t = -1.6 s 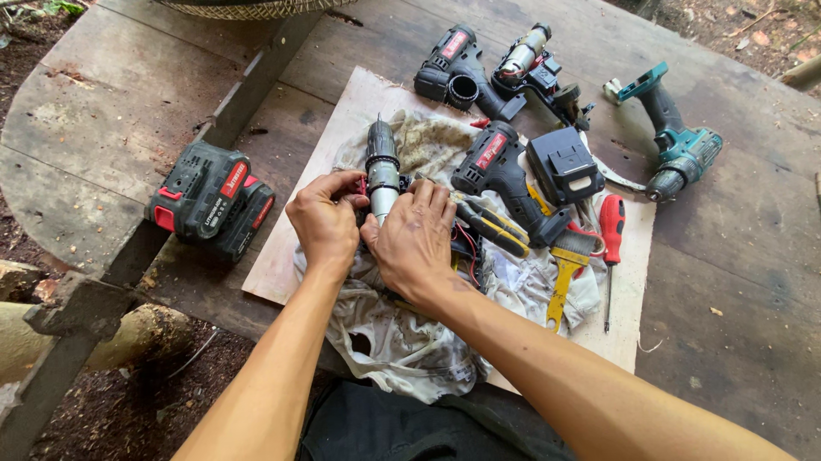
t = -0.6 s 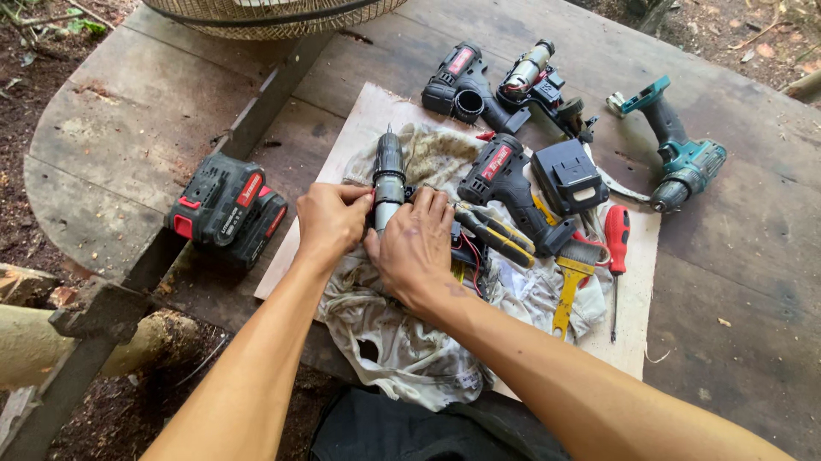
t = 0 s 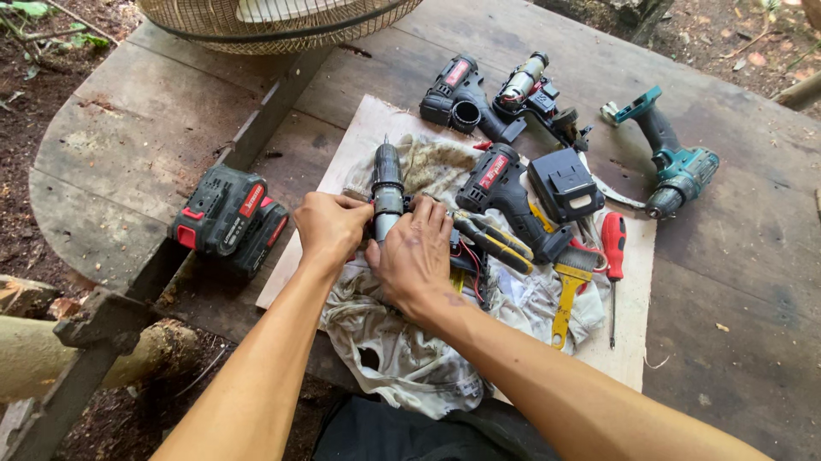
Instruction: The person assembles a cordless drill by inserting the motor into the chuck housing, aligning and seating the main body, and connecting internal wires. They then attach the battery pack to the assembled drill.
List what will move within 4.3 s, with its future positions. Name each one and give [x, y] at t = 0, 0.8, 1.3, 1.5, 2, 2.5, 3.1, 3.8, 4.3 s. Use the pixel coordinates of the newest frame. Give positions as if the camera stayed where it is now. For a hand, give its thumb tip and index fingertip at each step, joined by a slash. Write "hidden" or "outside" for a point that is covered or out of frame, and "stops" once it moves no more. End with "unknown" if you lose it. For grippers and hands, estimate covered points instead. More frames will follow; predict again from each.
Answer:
opened cordless drill with exposed silver motor and black chuck: [389, 205] [388, 208] [389, 207] [387, 209] [390, 214] [388, 215] [385, 220] [388, 230] [389, 237]
left hand: [370, 206]/[365, 208] [369, 213]/[361, 215] [372, 211]/[363, 219] [371, 213]/[361, 221] [372, 220]/[363, 222] [370, 227]/[364, 225] [352, 241]/[355, 221] [391, 295]/[377, 280] [385, 281]/[397, 249]
right hand: [369, 244]/[408, 224] [375, 246]/[409, 234] [375, 248]/[410, 242] [376, 249]/[408, 238] [376, 257]/[407, 240] [374, 254]/[408, 240] [384, 290]/[408, 238] [418, 286]/[420, 270] [408, 312]/[425, 288]

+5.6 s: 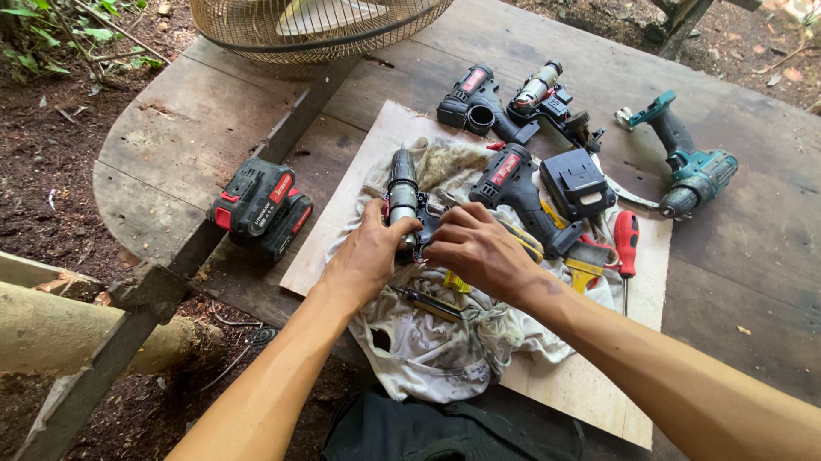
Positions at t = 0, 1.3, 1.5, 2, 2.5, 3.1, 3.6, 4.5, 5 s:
left hand: [396, 244]/[416, 222] [387, 242]/[413, 216] [386, 241]/[410, 215] [394, 251]/[411, 219] [397, 263]/[410, 226] [402, 262]/[411, 223] [401, 262]/[406, 230] [407, 269]/[408, 235] [416, 251]/[412, 226]
right hand: [435, 265]/[427, 257] [420, 257]/[420, 246] [416, 253]/[422, 239] [419, 254]/[419, 243] [421, 253]/[425, 244] [419, 250]/[422, 239] [424, 253]/[427, 243] [425, 254]/[423, 242] [454, 212]/[459, 190]

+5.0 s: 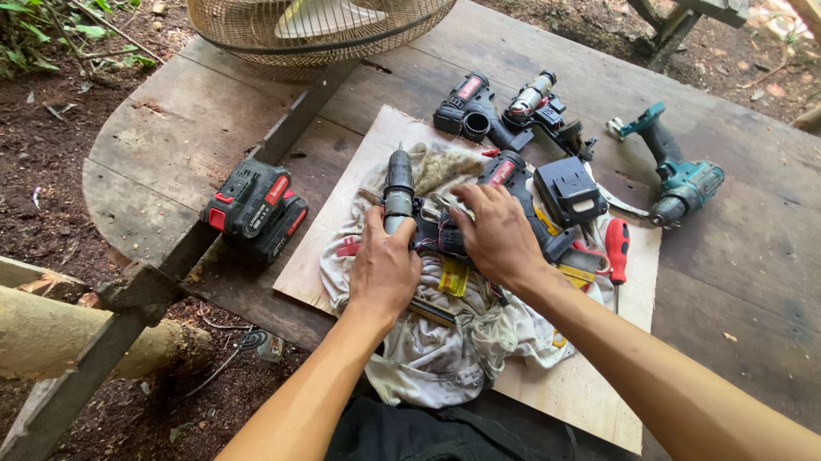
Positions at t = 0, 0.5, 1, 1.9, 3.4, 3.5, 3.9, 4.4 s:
left hand: [414, 251]/[410, 226] [421, 251]/[410, 230] [413, 244]/[407, 228] [397, 257]/[373, 236] [396, 262]/[370, 238] [400, 263]/[371, 238] [403, 264]/[374, 244] [399, 262]/[371, 246]
right hand: [452, 212]/[456, 191] [455, 266]/[466, 231] [437, 240]/[449, 221] [413, 252]/[448, 211] [411, 254]/[444, 219] stops

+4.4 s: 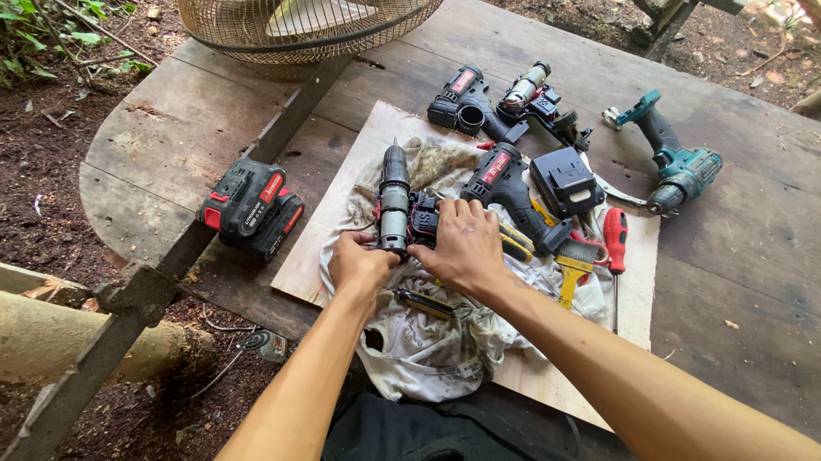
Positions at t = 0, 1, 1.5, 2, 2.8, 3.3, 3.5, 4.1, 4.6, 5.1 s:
left hand: [396, 259]/[367, 243] [403, 246]/[381, 240] [390, 239]/[407, 210] [391, 240]/[400, 209] [394, 236]/[399, 210] [390, 239]/[399, 213] [391, 240]/[400, 211] [389, 239]/[400, 214] [386, 239]/[396, 214] [389, 249]/[396, 220]
right hand: [409, 251]/[446, 214] [415, 257]/[419, 250] [415, 257]/[411, 243] [413, 255]/[409, 244] [410, 258]/[409, 249] [410, 256]/[410, 249] [412, 254]/[414, 247] [411, 250]/[412, 253] stops

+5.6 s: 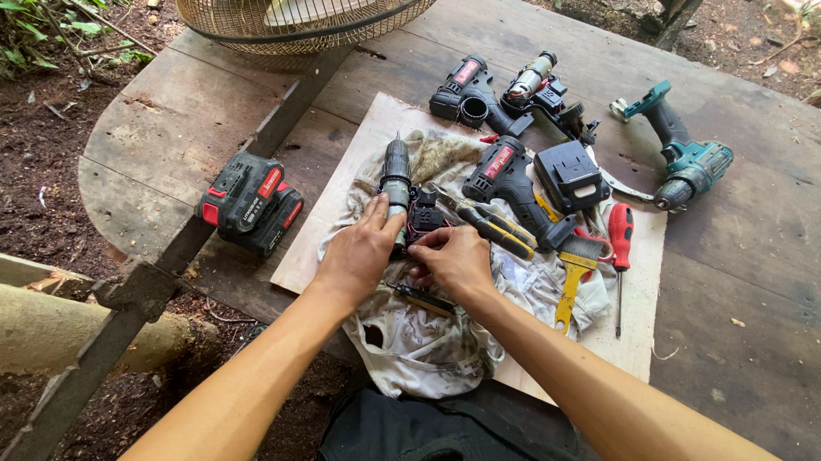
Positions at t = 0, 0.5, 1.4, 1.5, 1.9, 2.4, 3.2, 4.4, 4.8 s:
left hand: [381, 236]/[395, 214] [377, 249]/[402, 207] [386, 238]/[391, 216] [385, 240]/[390, 217] [387, 238]/[391, 217] [363, 243]/[388, 211] [378, 240]/[374, 209] [375, 245]/[374, 223] [374, 244]/[374, 222]

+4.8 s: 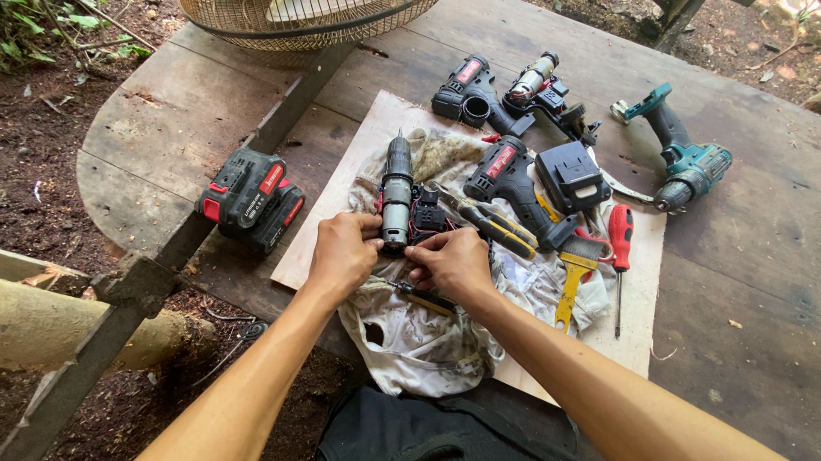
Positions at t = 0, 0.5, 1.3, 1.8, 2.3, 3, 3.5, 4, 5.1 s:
left hand: [378, 241]/[378, 219] [383, 236]/[374, 218] [398, 241]/[374, 219] [398, 241]/[374, 218] [398, 240]/[374, 218] [398, 240]/[367, 188] [394, 217]/[373, 170] [384, 208]/[378, 194] [419, 228]/[385, 164]

